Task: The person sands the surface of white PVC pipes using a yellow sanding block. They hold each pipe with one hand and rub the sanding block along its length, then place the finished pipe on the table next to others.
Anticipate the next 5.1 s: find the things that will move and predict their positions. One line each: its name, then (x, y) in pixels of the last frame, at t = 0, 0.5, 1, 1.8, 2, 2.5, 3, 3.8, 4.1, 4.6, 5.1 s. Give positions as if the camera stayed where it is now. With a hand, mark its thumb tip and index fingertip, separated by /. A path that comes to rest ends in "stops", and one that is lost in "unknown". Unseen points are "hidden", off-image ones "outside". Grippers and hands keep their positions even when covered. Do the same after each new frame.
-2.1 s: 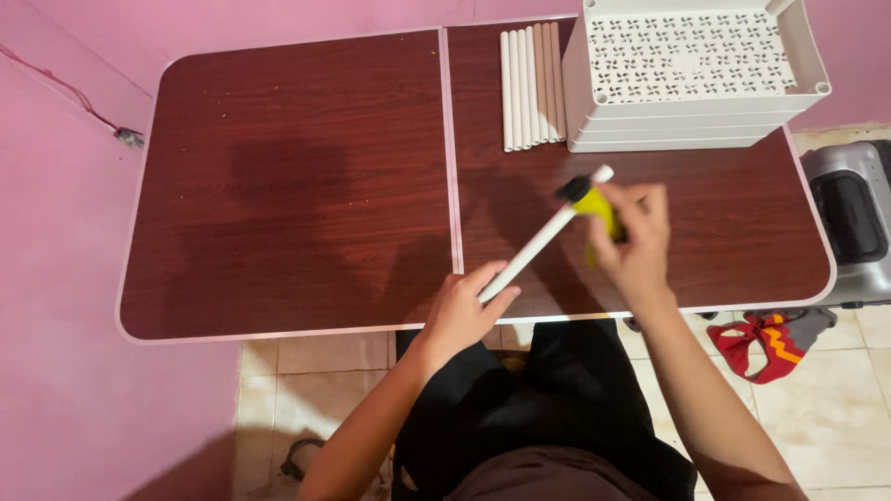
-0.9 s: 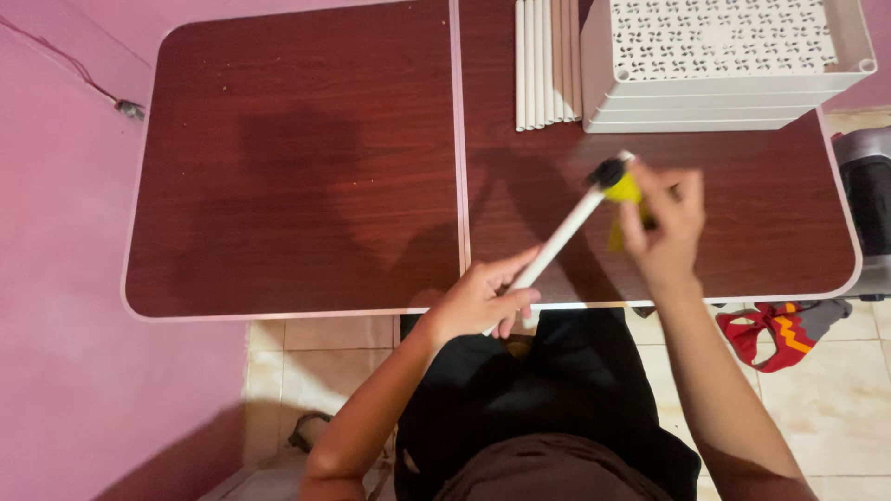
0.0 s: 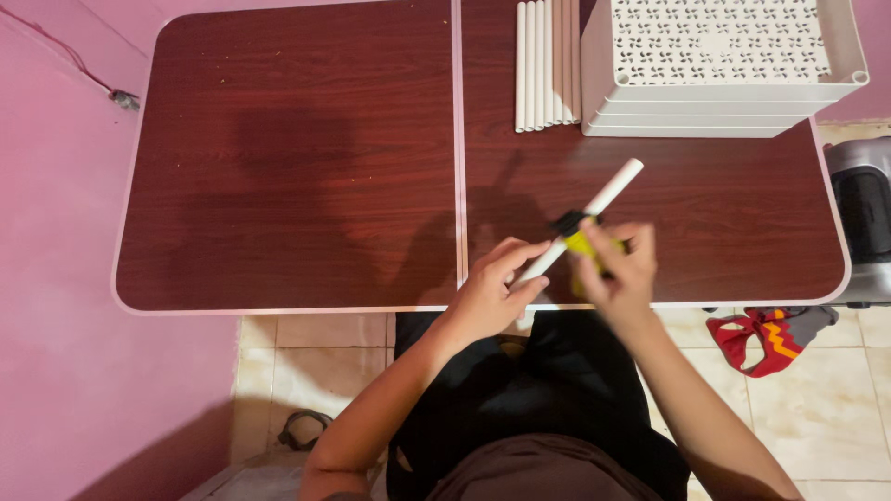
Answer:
white PVC pipe: (574, 230) (578, 240) (569, 223) (571, 195) (573, 203) (581, 208) (571, 235) (568, 265) (542, 211) (496, 257) (561, 248)
yellow and black sanding block: (585, 248) (618, 228) (637, 189) (565, 231) (590, 211) (583, 238) (590, 248) (646, 214) (631, 253) (604, 312) (667, 281)
left hand: (541, 285)/(549, 249) (543, 289)/(552, 252) (540, 274)/(535, 249) (546, 247)/(544, 218) (542, 251)/(549, 219) (551, 265)/(559, 231) (556, 275)/(563, 227) (541, 296)/(563, 254) (531, 259)/(544, 246) (526, 271)/(531, 260) (490, 269)/(501, 250)
right hand: (580, 255)/(585, 225) (620, 234)/(627, 199) (632, 192)/(643, 155) (569, 237)/(568, 204) (593, 217)/(591, 187) (582, 246)/(579, 216) (582, 257)/(583, 226) (646, 218)/(660, 183) (627, 238)/(625, 218) (585, 309)/(571, 282) (651, 278)/(636, 253)

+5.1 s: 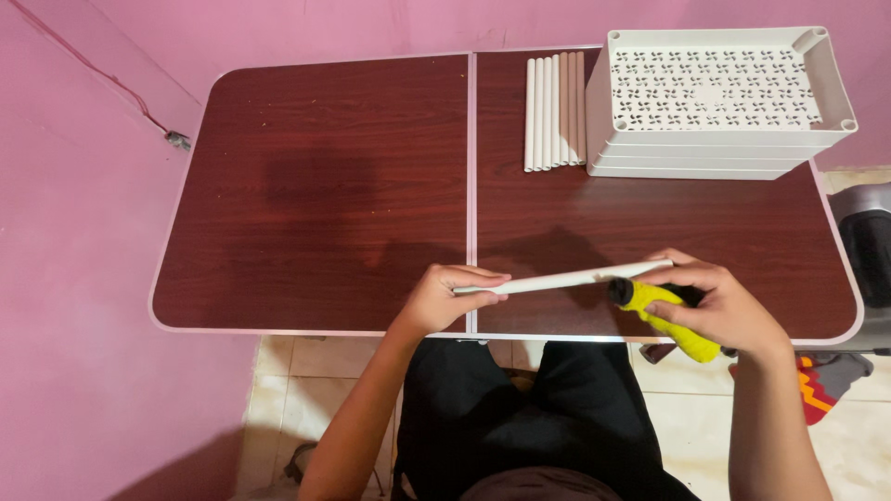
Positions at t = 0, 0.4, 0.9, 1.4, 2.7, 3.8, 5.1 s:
white PVC pipe: (564, 280) (576, 272) (576, 267) (591, 257) (589, 291) (582, 279) (574, 274)
yellow and black sanding block: (665, 316) (663, 251) (638, 251) (603, 268) (665, 263) (638, 257) (583, 293)
left hand: (496, 297)/(507, 279) (534, 310)/(550, 286) (530, 311)/(545, 282) (543, 303)/(555, 268) (552, 330)/(566, 292) (541, 324)/(559, 286) (541, 317)/(556, 283)
right hand: (650, 312)/(635, 288) (660, 247)/(673, 214) (636, 257)/(644, 226) (604, 276)/(608, 247) (658, 265)/(675, 232) (630, 259)/(646, 230) (577, 294)/(586, 263)

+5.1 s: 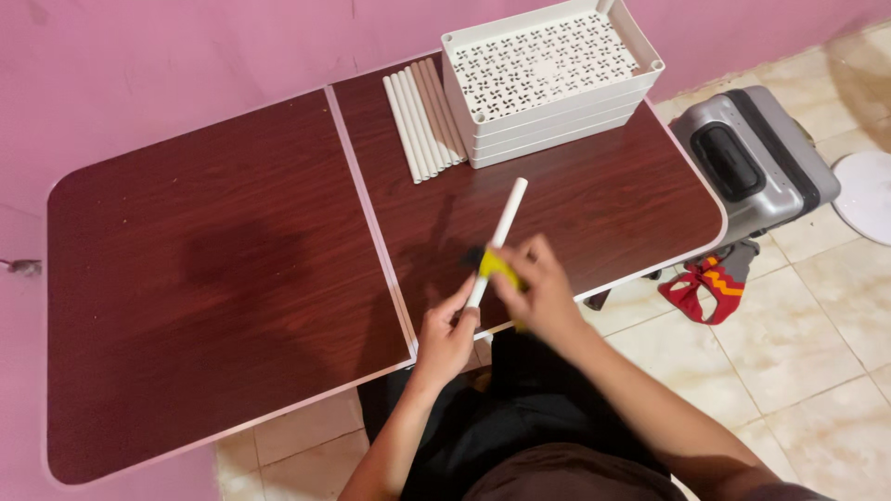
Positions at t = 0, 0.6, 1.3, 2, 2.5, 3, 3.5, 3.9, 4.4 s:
white PVC pipe: (490, 260) (492, 260) (481, 252) (483, 251) (481, 251) (512, 241) (513, 244) (516, 250) (513, 258)
yellow and black sanding block: (501, 276) (498, 288) (491, 284) (508, 236) (491, 270) (518, 273) (524, 270) (562, 209) (566, 210)
left hand: (476, 310)/(477, 274) (477, 309)/(478, 272) (469, 304)/(465, 275) (466, 311)/(468, 274) (465, 309)/(466, 272) (497, 289)/(496, 258) (490, 303)/(494, 268) (496, 306)/(493, 272) (489, 311)/(491, 284)
right hand: (497, 279)/(494, 248) (497, 282)/(493, 251) (487, 284)/(481, 258) (505, 234)/(501, 209) (488, 273)/(481, 244) (515, 267)/(514, 238) (517, 271)/(514, 239) (556, 212)/(559, 179) (559, 208)/(561, 180)

